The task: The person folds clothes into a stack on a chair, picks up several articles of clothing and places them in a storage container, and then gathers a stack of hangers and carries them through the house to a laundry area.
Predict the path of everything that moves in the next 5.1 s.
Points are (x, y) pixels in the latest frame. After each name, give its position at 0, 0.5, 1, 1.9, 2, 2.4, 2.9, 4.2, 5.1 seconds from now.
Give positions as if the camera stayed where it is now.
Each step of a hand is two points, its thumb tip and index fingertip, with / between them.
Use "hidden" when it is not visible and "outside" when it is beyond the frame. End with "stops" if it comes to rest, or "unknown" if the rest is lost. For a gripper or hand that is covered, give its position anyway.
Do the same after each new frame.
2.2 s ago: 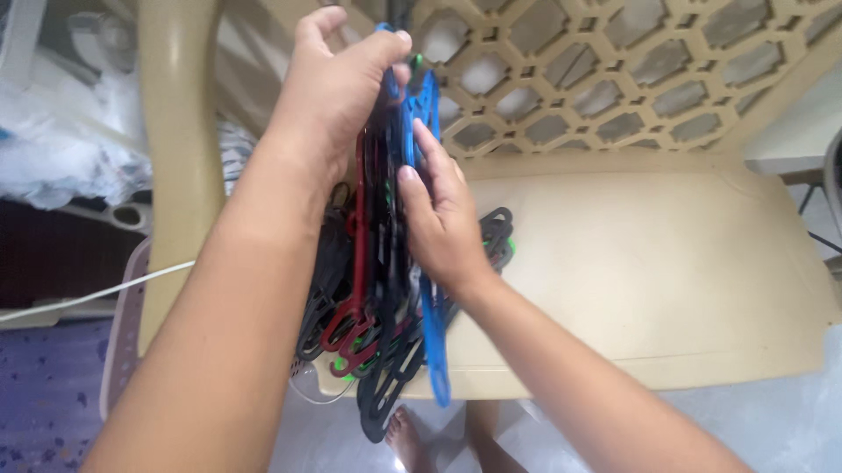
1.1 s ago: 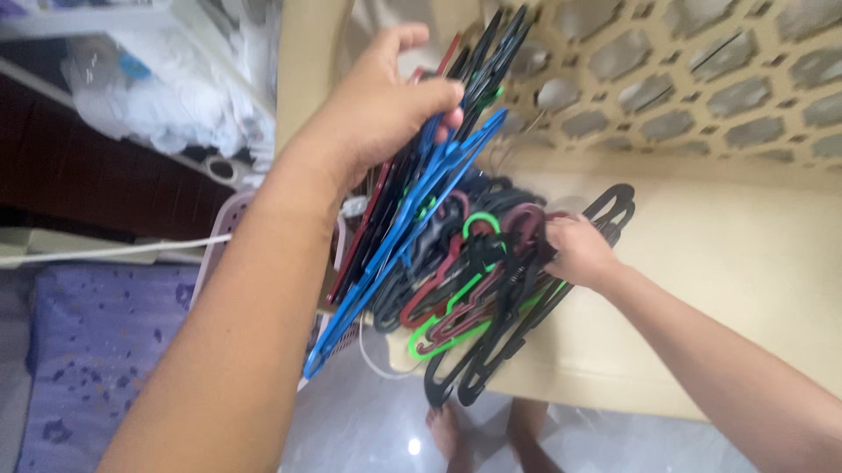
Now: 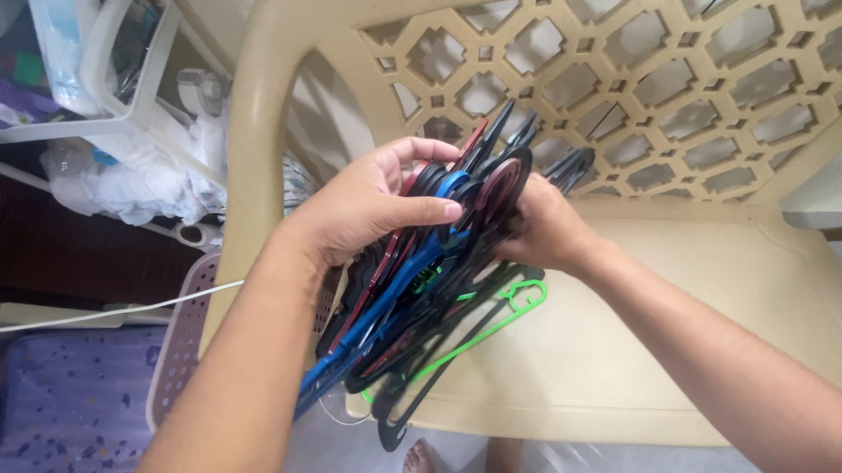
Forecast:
bunch of blue, red and black hangers: (408, 269) (420, 260) (426, 270) (414, 276) (411, 271) (400, 270) (370, 290) (300, 300) (274, 289)
bunch of green, brown and black hangers: (460, 328) (460, 328) (460, 328) (460, 328) (460, 328) (460, 328) (460, 328) (430, 295) (460, 290)
left hand: (453, 215)/(456, 157) (472, 165)/(458, 152) (467, 241)/(461, 164) (451, 194)/(460, 156) (443, 201)/(449, 160) (418, 243)/(424, 189) (388, 248)/(384, 191) (314, 248)/(299, 198) (284, 239)/(271, 185)
right hand: (487, 244)/(480, 197) (486, 235)/(463, 206) (481, 214)/(466, 197) (437, 251)/(413, 107) (433, 272)/(419, 104) (447, 240)/(406, 176) (450, 262)/(428, 180) (420, 286)/(387, 236) (473, 276)/(472, 256)

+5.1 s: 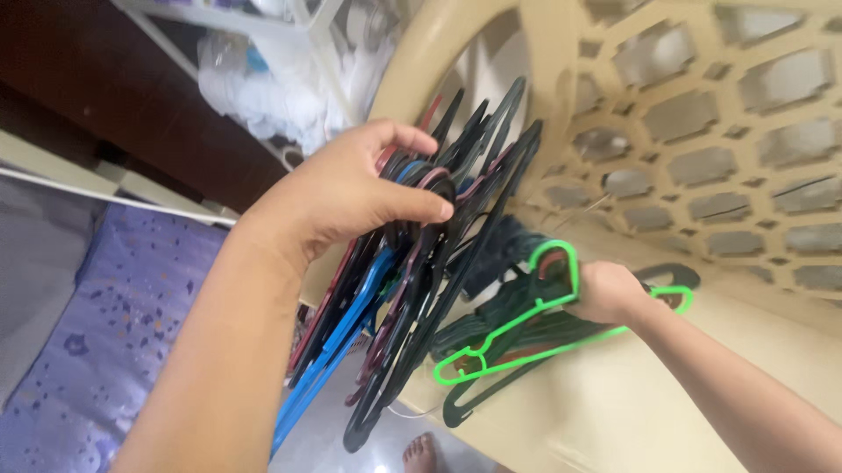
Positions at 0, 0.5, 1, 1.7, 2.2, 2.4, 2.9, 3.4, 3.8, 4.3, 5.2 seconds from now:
bunch of blue, red and black hangers: (408, 263) (507, 278) outside hidden hidden hidden hidden hidden outside outside outside
bunch of green, brown and black hangers: (546, 315) (756, 323) outside hidden hidden hidden hidden hidden outside (840, 470) (761, 424)
left hand: (443, 215)/(439, 149) (592, 153)/(555, 95) unknown
right hand: (566, 306)/(571, 285) (786, 334)/(793, 297) outside unknown

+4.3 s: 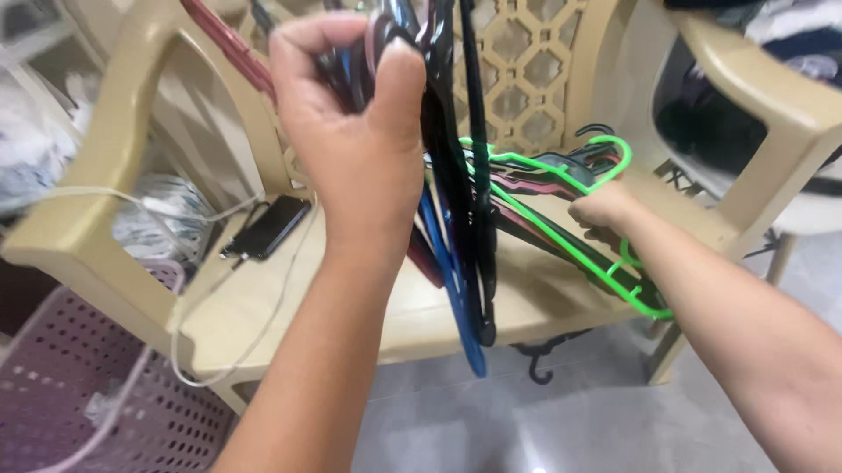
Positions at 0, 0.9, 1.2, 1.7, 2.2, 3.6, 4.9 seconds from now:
bunch of blue, red and black hangers: (445, 171) (411, 447) outside outside outside (434, 458) outside
bunch of green, brown and black hangers: (566, 210) (526, 233) (543, 255) (510, 355) stops
black plastic hanger: (543, 348) (543, 348) (543, 348) (543, 348) (519, 382) (535, 343) (431, 450)
left hand: (407, 43)/(366, 48) (346, 396)/(332, 365) outside/(324, 459) outside (422, 458)/(424, 439) (449, 408)/(445, 380) (419, 403)/(401, 368)
right hand: (573, 213)/(579, 215) (531, 205)/(538, 203) (546, 183)/(554, 182) (511, 340)/(499, 315) (506, 392)/(496, 384) (529, 389)/(529, 357) (419, 396)/(410, 383)

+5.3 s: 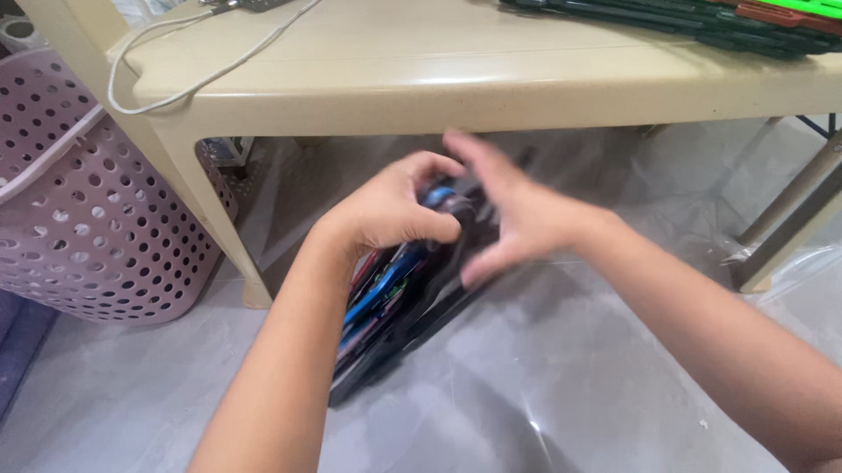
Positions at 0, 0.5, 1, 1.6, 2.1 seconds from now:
bunch of blue, red and black hangers: (421, 282) (419, 295) (430, 272) (497, 147) hidden
left hand: (451, 233)/(461, 173) (468, 230)/(483, 169) (491, 198)/(473, 123) outside unknown
right hand: (462, 269)/(448, 141) (475, 296)/(450, 246) (479, 271)/(460, 240) (552, 122)/(525, 60) unknown

